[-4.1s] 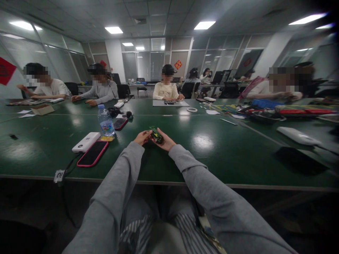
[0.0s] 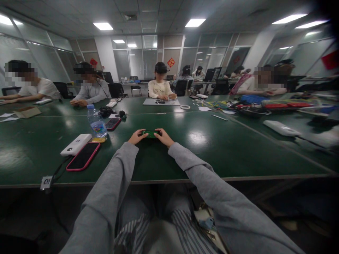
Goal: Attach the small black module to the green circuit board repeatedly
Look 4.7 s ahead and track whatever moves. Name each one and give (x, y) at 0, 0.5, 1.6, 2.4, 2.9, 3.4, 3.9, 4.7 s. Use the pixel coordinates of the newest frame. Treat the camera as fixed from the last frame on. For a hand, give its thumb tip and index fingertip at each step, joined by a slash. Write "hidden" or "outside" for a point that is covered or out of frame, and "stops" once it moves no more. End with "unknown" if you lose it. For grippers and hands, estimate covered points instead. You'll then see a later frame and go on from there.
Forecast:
small black module: (150, 133) (150, 132) (151, 132) (151, 130) (152, 130) (157, 128) (147, 132) (149, 133)
right hand: (155, 134)/(155, 130) (154, 134)/(155, 130) (154, 135)/(156, 130) (156, 133)/(158, 129) (156, 133)/(157, 129) (158, 131)/(161, 125) (152, 142)/(147, 136) (149, 140)/(152, 130)

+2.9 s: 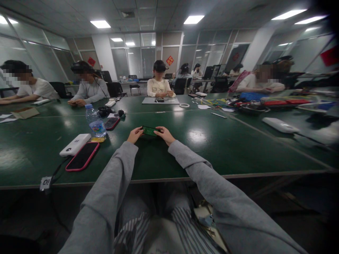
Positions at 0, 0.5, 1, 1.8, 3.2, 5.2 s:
right hand: (154, 132)/(156, 128) (157, 130)/(160, 124) (151, 141)/(145, 135) (148, 139)/(151, 129) (158, 134)/(160, 127) unknown

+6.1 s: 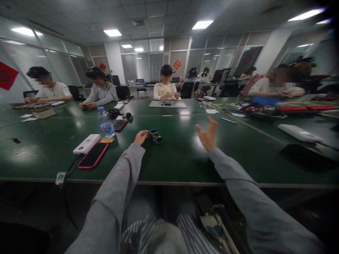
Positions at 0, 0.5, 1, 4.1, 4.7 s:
green circuit board: (156, 136) (157, 134) (155, 135) hidden (149, 138)
small black module: (306, 157) (306, 157) (306, 157) hidden (150, 140)
left hand: (147, 136)/(149, 132) (148, 130)/(149, 130) (151, 133)/(151, 130) (147, 131)/(149, 131) (147, 128)/(149, 131)

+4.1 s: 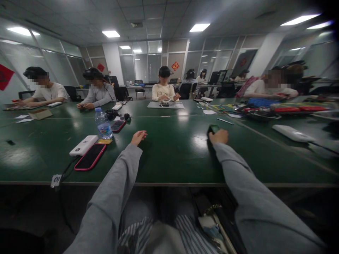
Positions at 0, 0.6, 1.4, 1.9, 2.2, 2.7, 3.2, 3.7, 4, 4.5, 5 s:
green circuit board: hidden (147, 139) (167, 134) (167, 135) (164, 137) (158, 140) (155, 137) (151, 140) (155, 139) stops
small black module: hidden (148, 141) (167, 136) (167, 138) (167, 136) (158, 143) (155, 140) (150, 142) (155, 142) (160, 139) (158, 140)
left hand: (145, 132)/(146, 132) (144, 129)/(147, 132) (137, 129)/(139, 129) (137, 129)/(139, 129) (136, 129)/(138, 128) (127, 131)/(129, 129) (135, 130)/(137, 129) (128, 129)/(130, 128) (137, 129)/(139, 129) (154, 139)/(153, 138) (150, 140)/(153, 137)

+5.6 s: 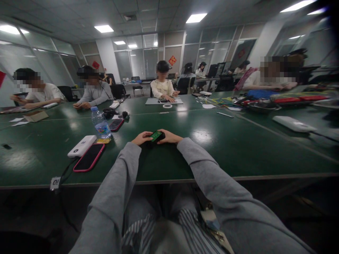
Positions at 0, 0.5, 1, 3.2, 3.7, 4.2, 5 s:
green circuit board: (156, 135) (155, 133) (154, 128) (144, 135) stops
small black module: (158, 137) (157, 134) (156, 130) hidden hidden (153, 135) (151, 134)
left hand: (152, 139)/(153, 134) (151, 137)/(152, 133) (150, 133)/(150, 128) (139, 127)/(149, 130) (140, 127)/(149, 130) (139, 126)/(147, 129) (137, 124)/(147, 127)
right hand: (159, 144)/(156, 131) (158, 141)/(158, 128) (157, 133)/(158, 125) unknown

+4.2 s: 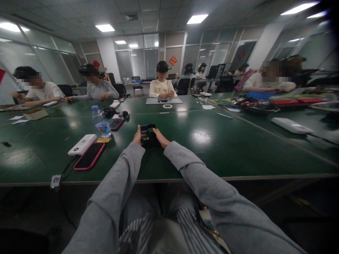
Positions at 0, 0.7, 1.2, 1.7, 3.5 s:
green circuit board: (145, 133) (144, 135) (142, 134) (140, 134) (138, 133)
small black module: (153, 134) (151, 134) (151, 133) (153, 133) (292, 149)
right hand: (154, 128)/(151, 129) (148, 134)/(152, 123) (148, 136)/(150, 125) (153, 129)/(153, 129) unknown

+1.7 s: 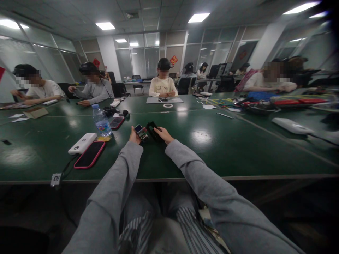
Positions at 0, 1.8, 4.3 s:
small black module: (154, 132) (294, 149) hidden
left hand: (133, 126)/(141, 126) (132, 128)/(139, 127) (143, 126)/(147, 125)

